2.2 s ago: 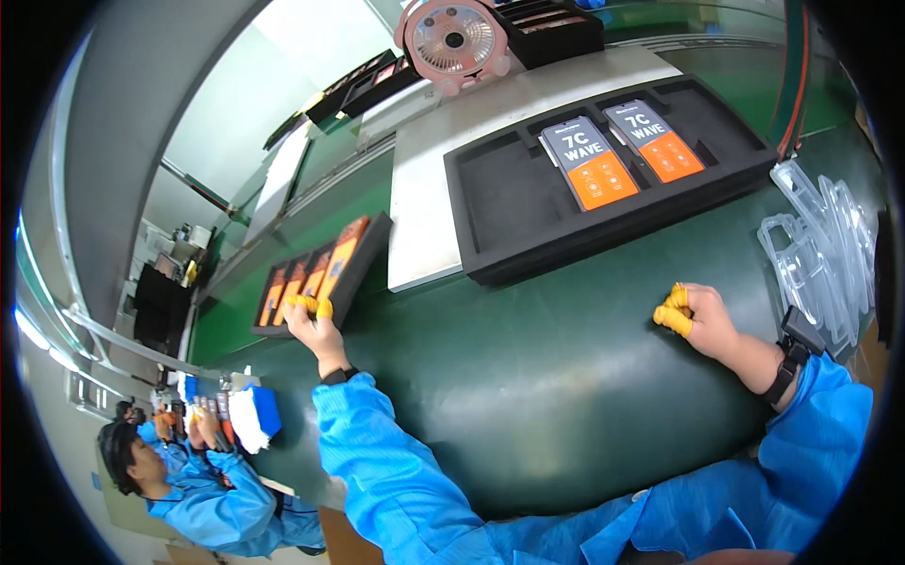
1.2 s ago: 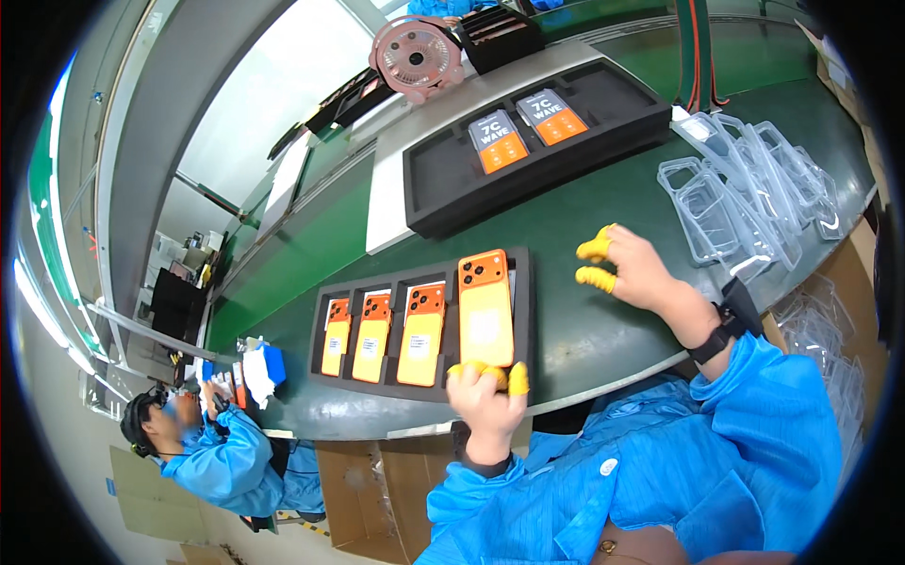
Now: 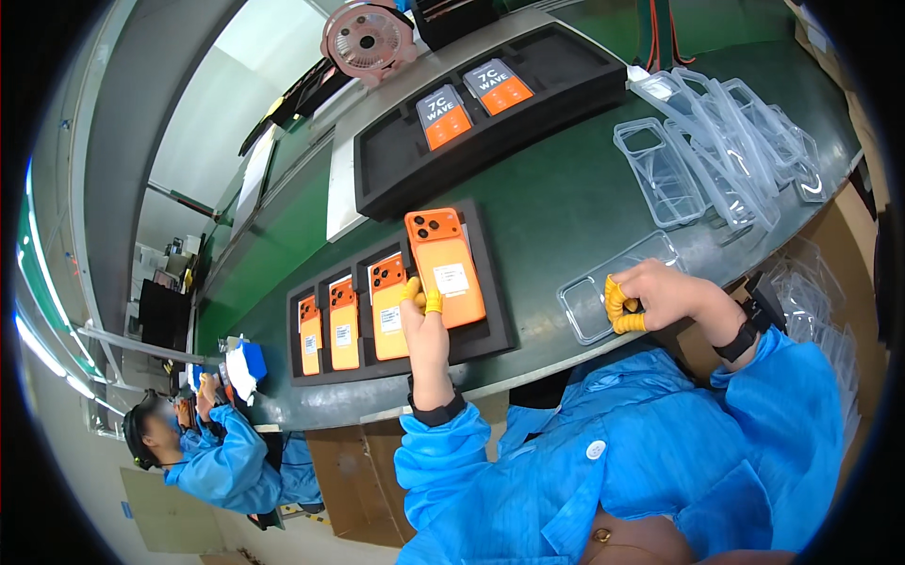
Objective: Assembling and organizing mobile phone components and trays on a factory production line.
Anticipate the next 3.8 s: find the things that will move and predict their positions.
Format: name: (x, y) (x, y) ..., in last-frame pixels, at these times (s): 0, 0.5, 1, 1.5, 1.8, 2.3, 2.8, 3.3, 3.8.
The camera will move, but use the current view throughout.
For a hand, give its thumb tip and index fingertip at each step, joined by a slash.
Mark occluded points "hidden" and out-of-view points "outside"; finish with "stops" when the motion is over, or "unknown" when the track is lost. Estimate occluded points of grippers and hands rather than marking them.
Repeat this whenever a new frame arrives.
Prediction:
orange smartphone: (444, 268) (563, 258) (616, 291) (587, 288) (583, 286) (580, 288) (595, 276) (469, 265) (447, 278)
clear phone case: (619, 288) (651, 268) (616, 295) (588, 290) (584, 289) (581, 284) (594, 272) (470, 265) (447, 278)
clear phone case: (659, 172) (659, 172) (659, 172) (659, 172) (659, 172) (659, 172) (659, 172) (659, 172) (619, 161)
left hand: (440, 292)/(430, 282) (559, 306)/(544, 278) (591, 339)/(560, 271) (587, 348)/(537, 283) (572, 324)/(547, 299) (547, 307)/(531, 293) (591, 337)/(582, 324) (460, 328)/(468, 315) (441, 322)/(415, 317)
right hand: (622, 328)/(619, 319) (571, 249)/(560, 236) (637, 325)/(618, 238) (593, 319)/(594, 235) (584, 330)/(592, 235) (584, 311)/(601, 254) (593, 323)/(590, 263) (616, 220)/(640, 170) (649, 208)/(651, 192)

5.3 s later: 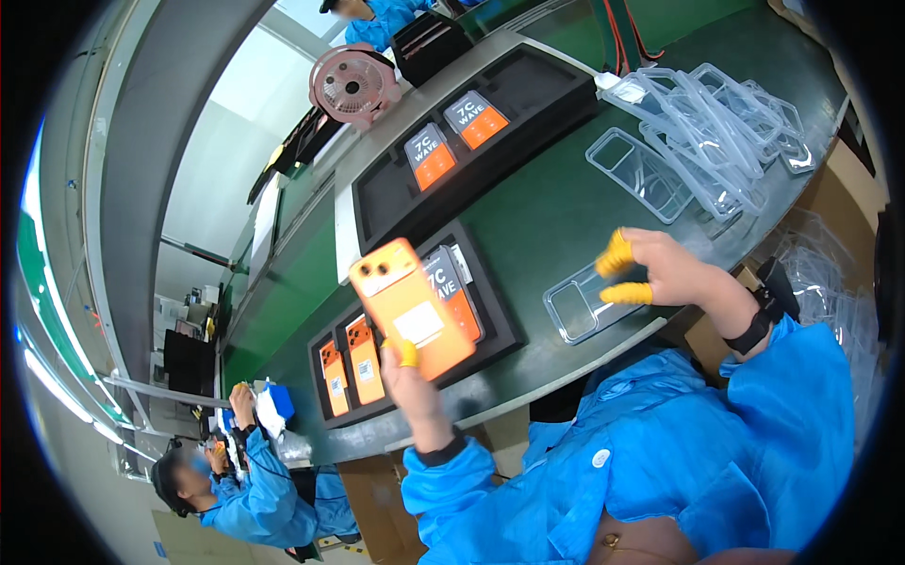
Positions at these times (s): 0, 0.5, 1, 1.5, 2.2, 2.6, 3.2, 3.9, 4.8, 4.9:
orange smartphone: (412, 309) (558, 261) (567, 263) (594, 290) (569, 300) (562, 301) (558, 293) (560, 281) (371, 330) (365, 330)
clear phone case: (600, 295) (619, 288) (619, 288) (594, 295) (567, 301) (561, 302) (557, 291) (559, 279) (371, 330) (365, 330)
clear phone case: (639, 175) (639, 175) (639, 175) (639, 175) (639, 175) (639, 175) (639, 175) (639, 175) (624, 176) (613, 178)
left hand: (404, 342)/(406, 322) (582, 350)/(538, 295) (579, 348)/(542, 294) (574, 343)/(541, 296) (571, 338)/(537, 308) (557, 333)/(527, 314) (538, 316)/(518, 300) (584, 345)/(581, 335) (362, 369)/(371, 349) (356, 365)/(368, 351)
right hand: (609, 309)/(616, 288) (573, 257)/(569, 249) (594, 268)/(592, 252) (618, 317)/(589, 228) (584, 317)/(583, 246) (579, 335)/(577, 245) (571, 314)/(591, 255) (558, 330)/(559, 275) (626, 208)/(629, 195) (625, 209)/(627, 195)

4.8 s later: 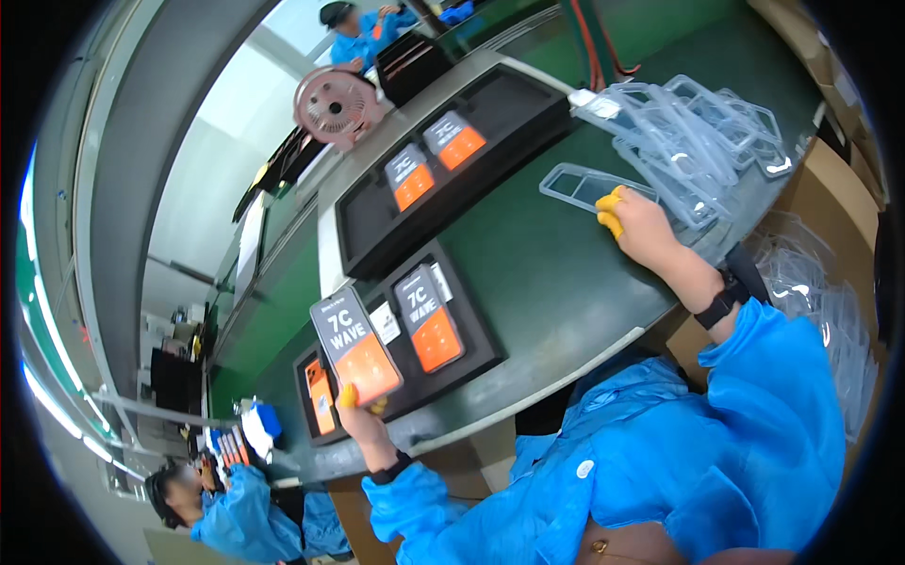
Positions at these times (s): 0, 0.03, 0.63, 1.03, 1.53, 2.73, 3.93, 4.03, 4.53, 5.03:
orange smartphone: (355, 346) (350, 347) (384, 345) stops
orange smartphone: hidden hidden (347, 359) (348, 374) (474, 297) (574, 299) (553, 293) (541, 294) (541, 298) (547, 261)
clear phone case: (355, 346) (350, 347) (384, 345) stops
clear phone case: (597, 191) (586, 193) (562, 290) (566, 288) (586, 289) (575, 303) (553, 294) (541, 294) (541, 298) (547, 261)
left hand: (347, 384)/(355, 365) (341, 380)/(353, 367) (350, 378)/(337, 377) (341, 391)/(343, 389) (467, 340)/(473, 321) (562, 345)/(500, 289) (541, 327)/(522, 314) (525, 324)/(509, 314) (516, 330)/(499, 320) (536, 326)/(505, 294)
right hand: (602, 221)/(604, 208) (600, 222)/(601, 209) (587, 312)/(600, 297) (589, 311)/(602, 298) (536, 290)/(530, 264) (606, 324)/(571, 261) (564, 329)/(556, 239) (570, 336)/(551, 244) (557, 301)/(563, 267) (560, 277)/(560, 260)

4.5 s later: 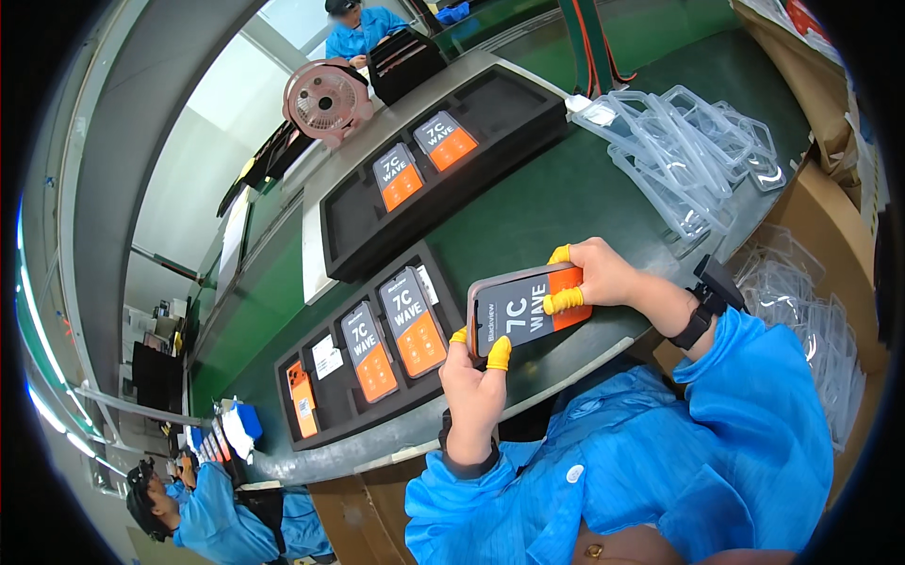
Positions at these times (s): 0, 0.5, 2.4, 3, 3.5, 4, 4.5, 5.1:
orange smartphone: (529, 307) (535, 269) (329, 377) stops
orange smartphone: (301, 400) (301, 400) (301, 400) (301, 400) (301, 400) (305, 389) (274, 381) (490, 336)
clear phone case: (529, 307) (536, 269) (329, 377) stops
clear phone case: hidden hidden hidden (664, 145) (554, 300) (564, 298) (558, 299) (539, 321)
left hand: (505, 339)/(487, 328) (525, 335)/(494, 302) (321, 398)/(309, 403) (492, 368)/(474, 353) (450, 374)/(441, 366) (309, 412)/(299, 415) (276, 395)/(281, 385) (528, 363)/(470, 314)
right hand: (547, 310)/(553, 276) (550, 286)/(550, 269) (551, 302)/(544, 299) (678, 157)/(687, 134) (578, 338)/(574, 317) (591, 291)/(592, 278) (588, 288)/(589, 276) (558, 308)/(542, 289)

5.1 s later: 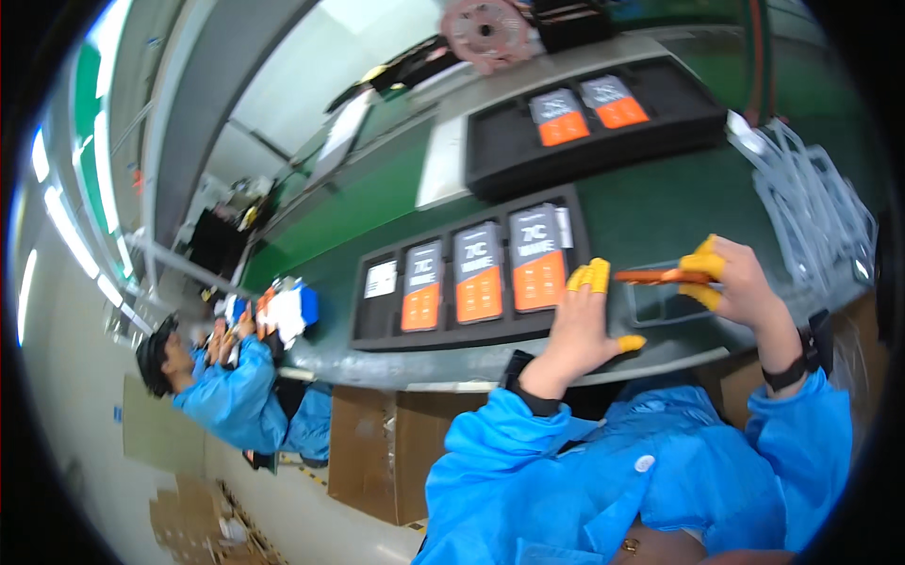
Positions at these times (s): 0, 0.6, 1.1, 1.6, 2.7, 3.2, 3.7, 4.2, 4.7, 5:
orange smartphone: (667, 277) (687, 274) (681, 275) (665, 274) (656, 268) (647, 260) (636, 239) (629, 221) (674, 227) (678, 234)
clear phone case: (670, 295) (673, 285) (665, 285) (653, 278) (642, 268) (635, 259) (627, 236) (623, 217) (670, 225) (678, 233)
left hand: (631, 337)/(601, 268) (634, 338)/(626, 279) (661, 322)/(631, 285) (629, 305)/(612, 281) (657, 321)/(639, 286) (651, 321)/(634, 284) (643, 295)/(629, 263) (630, 274)/(627, 248) (661, 280)/(654, 261) (658, 289)/(646, 278)
right hand: (688, 291)/(686, 266) (676, 315)/(678, 243) (665, 314)/(671, 241) (668, 293)/(671, 239) (650, 291)/(649, 273) (652, 283)/(644, 264) (646, 262)/(644, 250) (640, 244)/(644, 237) (670, 242)/(670, 240) (669, 244)/(675, 235)

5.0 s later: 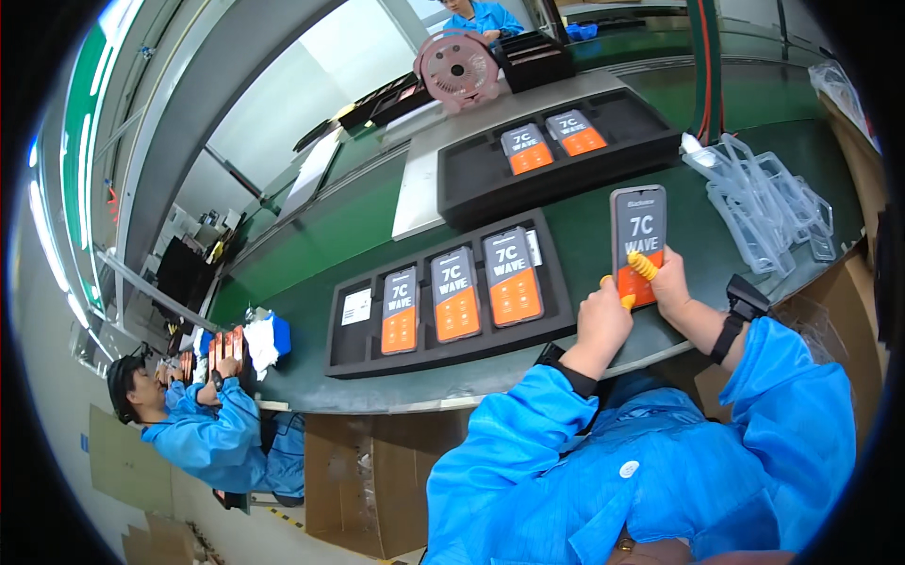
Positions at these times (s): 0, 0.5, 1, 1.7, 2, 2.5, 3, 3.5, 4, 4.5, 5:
black foam tray: (452, 295) (452, 295) (452, 295) (473, 300) (521, 160) (556, 127) stops
orange smartphone: (512, 277) (512, 277) (512, 277) (549, 263) (597, 119) (625, 106) stops
orange smartphone: (455, 294) (455, 294) (455, 294) (481, 295) (532, 149) (580, 119) stops
orange smartphone: (399, 309) (399, 309) (399, 309) (413, 318) (464, 177) (529, 135) stops
orange smartphone: (639, 246) (375, 292) (355, 326) (339, 339) (385, 211) (472, 155) stops
clear phone case: (512, 277) (512, 277) (512, 277) (554, 260) (602, 117) (626, 105) stops
clear phone case: (455, 294) (455, 294) (455, 294) (481, 295) (532, 149) (580, 119) stops
clear phone case: (399, 309) (399, 309) (399, 309) (413, 318) (464, 177) (529, 135) stops
clear phone case: (639, 246) (375, 292) (355, 326) (339, 339) (385, 211) (472, 155) stops
clear phone case: hidden hidden hidden hidden hidden (754, 183) (754, 183) (755, 183) (768, 195) (759, 188) (750, 189)
left hand: (624, 299)/(611, 290) (361, 316)/(371, 311) (332, 343)/(328, 339) (304, 372)/(311, 368) (352, 244)/(361, 242) (405, 200)/(398, 199) (578, 268)/(557, 238) (580, 271)/(566, 243) (578, 274)/(566, 247) (575, 275)/(563, 247) (566, 276)/(553, 249)
right hand: (631, 255)/(636, 247) (641, 226)/(626, 234) (624, 233)/(618, 233) (595, 277)/(606, 249) (647, 120)/(652, 110) (664, 110)/(680, 104) (688, 198)/(702, 175) (765, 204)/(772, 198) (784, 220)/(791, 212) (767, 216)/(774, 200) (706, 190)/(707, 185)

